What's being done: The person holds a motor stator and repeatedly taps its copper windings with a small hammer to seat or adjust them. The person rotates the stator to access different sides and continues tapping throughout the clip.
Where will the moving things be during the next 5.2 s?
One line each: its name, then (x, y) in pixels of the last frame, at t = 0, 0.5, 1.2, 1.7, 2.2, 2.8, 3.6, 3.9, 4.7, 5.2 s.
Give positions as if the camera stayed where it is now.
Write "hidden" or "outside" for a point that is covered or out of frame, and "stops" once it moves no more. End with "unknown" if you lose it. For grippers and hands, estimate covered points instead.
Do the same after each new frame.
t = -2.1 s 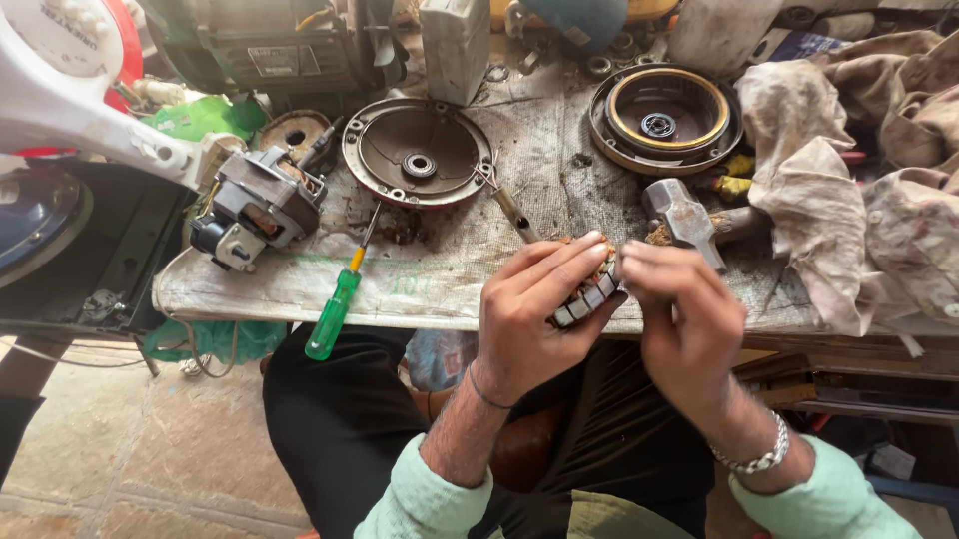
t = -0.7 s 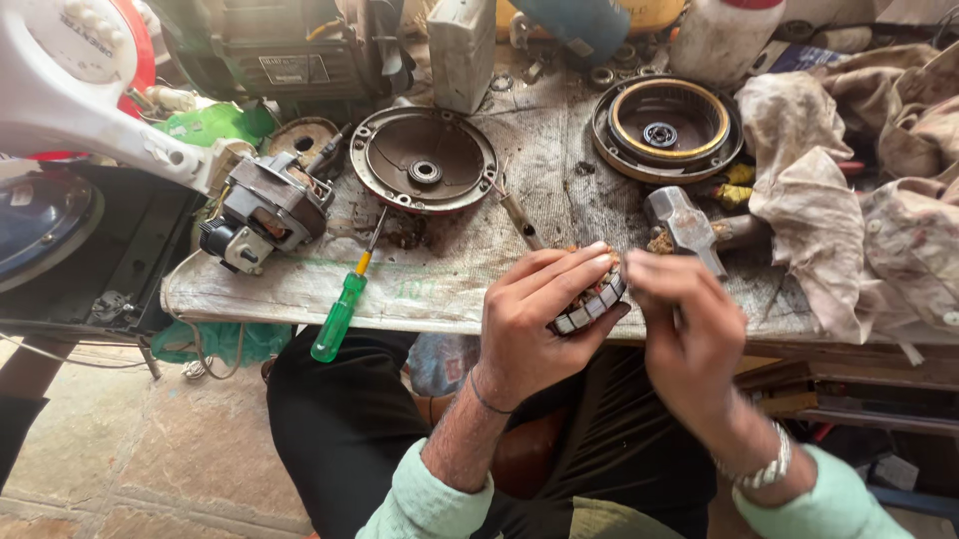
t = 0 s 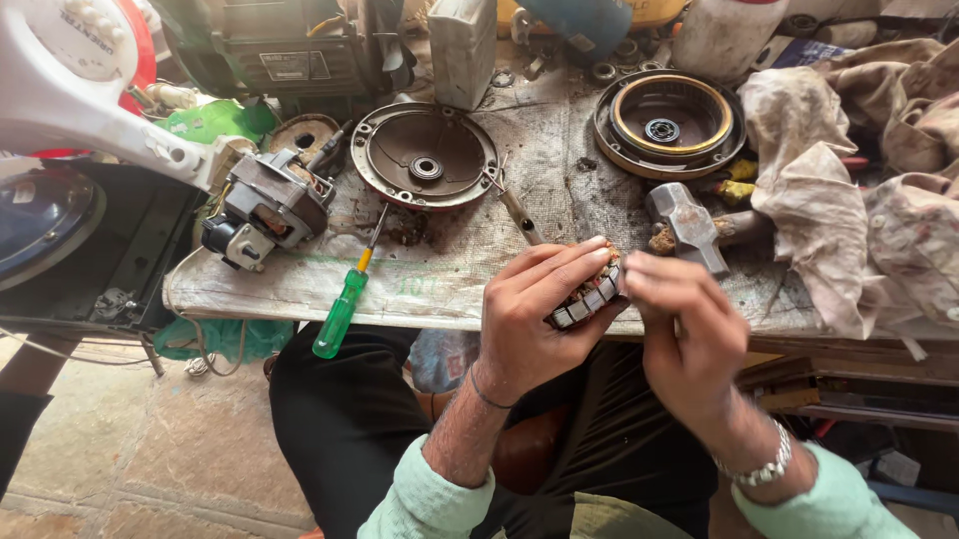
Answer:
small dark piece of sandpaper: (638, 299) (640, 313) (638, 299) (637, 322) (641, 302) (641, 310) (646, 294) (643, 300) (642, 312) (644, 313)

